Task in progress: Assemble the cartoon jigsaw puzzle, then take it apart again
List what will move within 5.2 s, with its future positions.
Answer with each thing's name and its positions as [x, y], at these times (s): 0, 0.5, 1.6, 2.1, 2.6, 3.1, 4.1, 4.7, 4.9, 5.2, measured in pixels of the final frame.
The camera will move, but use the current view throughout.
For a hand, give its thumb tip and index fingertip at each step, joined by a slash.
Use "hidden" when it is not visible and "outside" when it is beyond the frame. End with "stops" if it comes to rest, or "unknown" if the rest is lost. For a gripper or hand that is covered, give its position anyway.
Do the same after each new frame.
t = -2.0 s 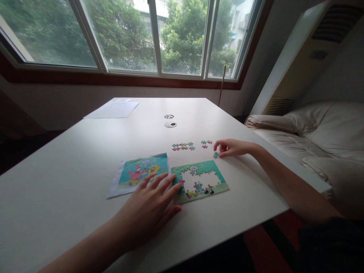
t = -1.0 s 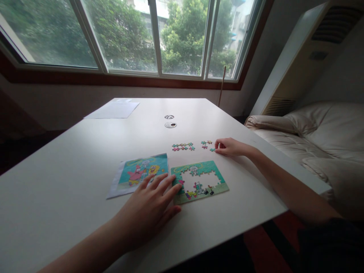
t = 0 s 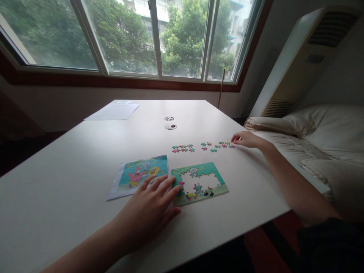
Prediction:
teal patterned jigsaw piece: [184, 150] [184, 150] [184, 150] [184, 150] [184, 150] [184, 151] [196, 164] [192, 173] [193, 174] [195, 171]
right hand: [234, 143]/[232, 143] [222, 143]/[220, 144] [214, 145]/[209, 145] [208, 152]/[205, 153] [191, 150]/[188, 151] [188, 153]/[187, 151] [199, 170]/[195, 167] [193, 179]/[192, 172] [194, 178]/[193, 172] [197, 170]/[195, 169]

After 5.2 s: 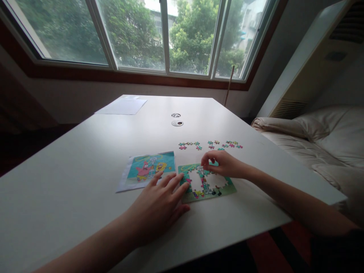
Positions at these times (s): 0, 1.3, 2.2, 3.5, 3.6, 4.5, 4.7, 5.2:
teal patterned jigsaw piece: [204, 169] [204, 178] stops
right hand: [205, 168]/[203, 167] [203, 181]/[203, 177] [236, 195]/[219, 164] [218, 160]/[213, 150] [217, 152]/[212, 147] [223, 147]/[216, 146] [218, 150]/[212, 147] [214, 154]/[214, 153]

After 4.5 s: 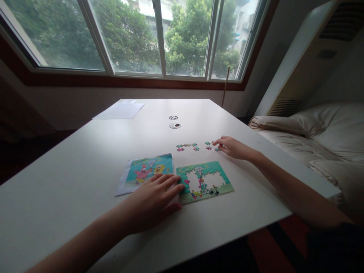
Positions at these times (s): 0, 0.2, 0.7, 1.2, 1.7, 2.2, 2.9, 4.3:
pink and teal jigsaw piece: [209, 148] [209, 148] [210, 153] [208, 155] [194, 177] [196, 179] [197, 179] [198, 182]
left hand: [180, 205]/[186, 190] [179, 205]/[186, 189] [180, 204]/[186, 190] [180, 204]/[186, 190] [181, 203]/[186, 190] [188, 198]/[193, 180] [189, 198]/[194, 181] [181, 195]/[187, 186]
right hand: [219, 147]/[213, 146] [214, 150]/[209, 148] [211, 155]/[211, 153] [209, 156]/[209, 154] [196, 179]/[193, 177] [198, 181]/[197, 176] [198, 177]/[197, 175] [198, 180]/[197, 176]

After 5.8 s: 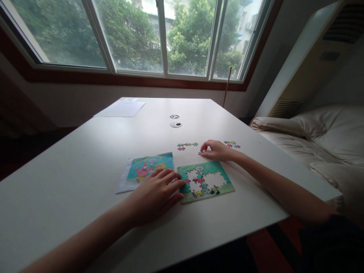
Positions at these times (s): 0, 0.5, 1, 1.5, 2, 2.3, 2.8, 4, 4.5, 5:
blue-green jigsaw piece: [201, 153] [200, 155] [190, 170] [191, 174] [190, 173] [189, 170] [190, 173] [193, 173] stops
left hand: [183, 195]/[187, 186] [182, 194]/[188, 185] [182, 191]/[186, 184] [182, 192]/[185, 184] [181, 191]/[185, 184] [181, 191]/[185, 184] [182, 192]/[185, 184] [183, 189]/[188, 175] [181, 191]/[187, 181] [180, 196]/[187, 185]
right hand: [203, 155]/[201, 152] [200, 155]/[199, 154] [192, 171]/[189, 168] [192, 177]/[195, 173] [192, 176]/[192, 173] [192, 170]/[187, 170] [191, 172]/[190, 172] [194, 169]/[194, 168] [200, 156]/[198, 156] [184, 151]/[179, 150]

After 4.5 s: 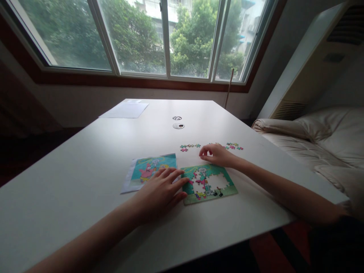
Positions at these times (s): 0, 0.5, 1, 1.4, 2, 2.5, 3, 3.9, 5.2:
pink and green jigsaw piece: [184, 150] [183, 149] [189, 153] [203, 163] [202, 185] [202, 184] [202, 185] stops
mostly pink jigsaw piece: [240, 148] [240, 148] [240, 148] [240, 148] [240, 148] [240, 148] [240, 148] [241, 147] [204, 172]
right hand: [202, 157]/[201, 157] [186, 152]/[182, 151] [191, 157]/[189, 155] [203, 166]/[200, 164] [202, 188]/[198, 184] [201, 184]/[199, 179] [201, 183]/[200, 181] [242, 148]/[242, 147] [206, 176]/[203, 172]

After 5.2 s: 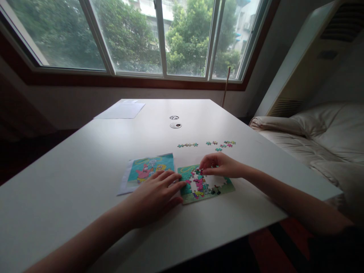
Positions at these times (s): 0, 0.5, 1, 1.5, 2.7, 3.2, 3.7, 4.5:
mostly pink jigsaw piece: [201, 171] [194, 179] [193, 177] [196, 173] [190, 181] stops
right hand: [203, 175]/[200, 171] [200, 184]/[195, 179] [200, 178]/[193, 175] [201, 175]/[196, 174] [194, 182]/[192, 179] [193, 184]/[193, 181] [199, 183]/[192, 181] [236, 141]/[231, 142]

